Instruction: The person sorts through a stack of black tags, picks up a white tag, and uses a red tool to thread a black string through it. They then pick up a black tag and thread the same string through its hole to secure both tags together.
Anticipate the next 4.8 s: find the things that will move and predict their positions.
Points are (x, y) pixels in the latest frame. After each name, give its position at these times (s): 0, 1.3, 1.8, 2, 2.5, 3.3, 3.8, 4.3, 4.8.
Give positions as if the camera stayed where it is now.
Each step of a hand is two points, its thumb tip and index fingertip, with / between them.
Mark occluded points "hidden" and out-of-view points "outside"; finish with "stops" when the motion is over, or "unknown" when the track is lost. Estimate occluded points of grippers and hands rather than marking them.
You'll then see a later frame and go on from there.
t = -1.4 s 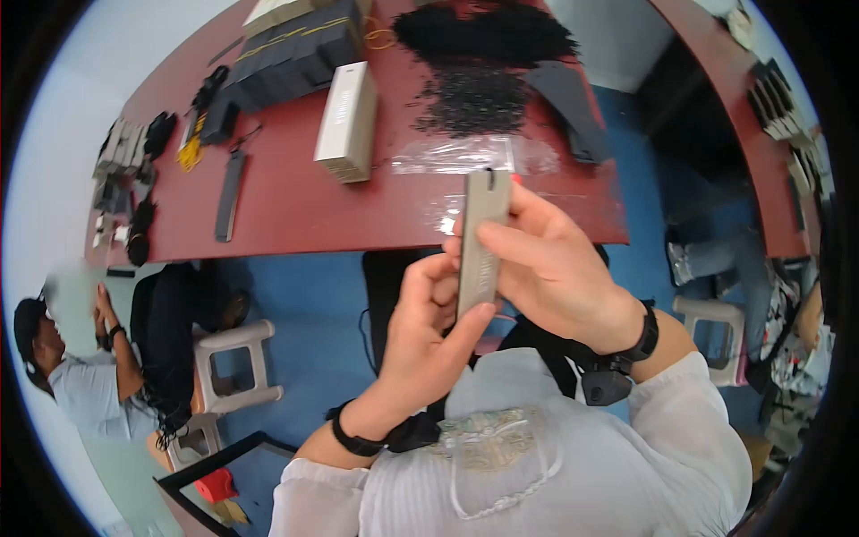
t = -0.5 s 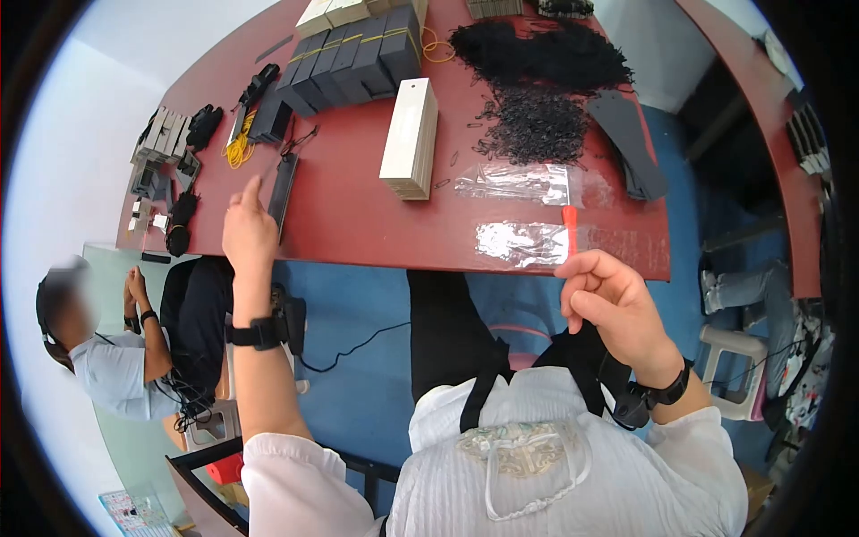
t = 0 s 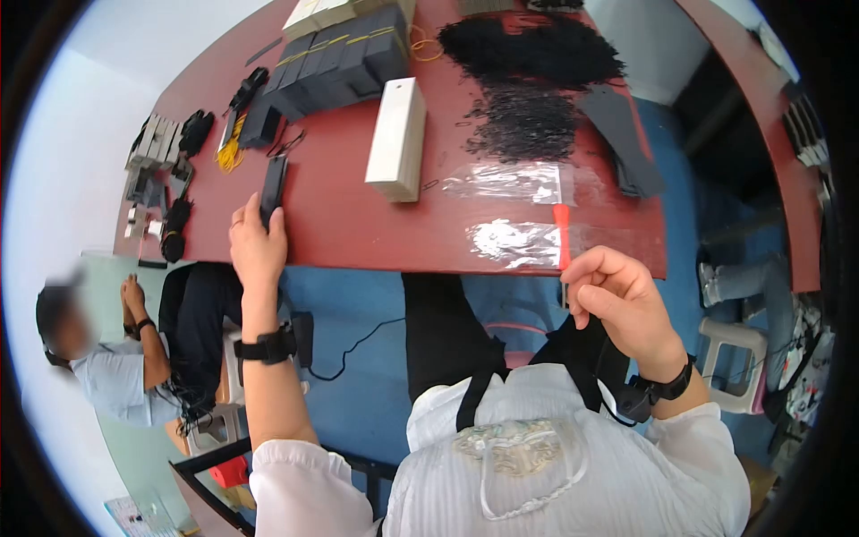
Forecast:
white printed tag: (391, 130) (390, 124) (373, 114) (435, 141) (492, 200) (487, 232) (514, 280) (493, 303) (547, 324)
black tag: (619, 132) (637, 139) (624, 135) (619, 133) (623, 127) (566, 324) (551, 295) (551, 305) (547, 269)
left hand: (272, 212)/(253, 195) (380, 156)/(358, 121) (360, 144)/(351, 122) (399, 181)/(391, 150) (478, 243)/(469, 202) (490, 272)/(483, 256) (512, 316)/(502, 301) (488, 334)/(481, 323) (532, 348)/(533, 336)
right hand: (574, 293)/(559, 277) (649, 168)/(658, 143) (645, 151)/(650, 133) (637, 165)/(646, 143) (657, 146)/(663, 129) (577, 349)/(585, 340) (555, 309)/(562, 301) (556, 330)/(548, 330) (547, 309)/(541, 305)

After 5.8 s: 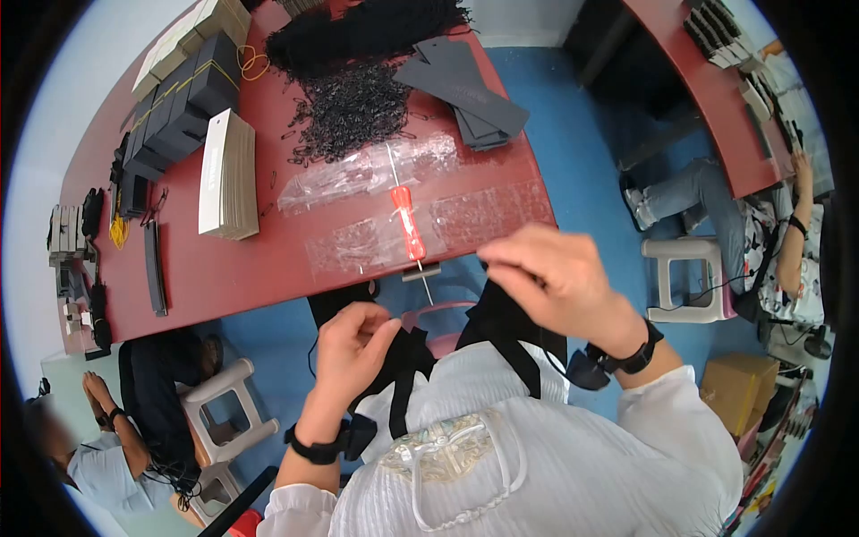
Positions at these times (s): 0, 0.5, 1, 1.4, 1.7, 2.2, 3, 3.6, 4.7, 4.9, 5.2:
black string: hidden hidden hidden hidden outside outside (346, 214) (185, 218) (258, 232) (383, 288) (407, 293)
black string: hidden hidden hidden hidden hidden hidden (417, 167) (396, 159) (355, 191) (361, 169) (361, 169)
left hand: (390, 319)/(381, 313) (316, 248)/(307, 247) (313, 238)/(307, 240) (311, 241)/(309, 240) (313, 241)/(311, 242) (303, 234)/(300, 234) (320, 160)/(324, 153) (87, 208)/(101, 199) (233, 242)/(243, 231) (361, 291)/(352, 285) (392, 327)/(386, 326)
right hand: (496, 274)/(493, 255) (480, 21)/(472, 13) (399, 36)/(395, 31) (394, 11)/(393, 10) outside outside (397, 108)/(396, 117) (429, 119)/(425, 114) (370, 213)/(340, 169) (387, 318)/(360, 281) (478, 309)/(481, 314)

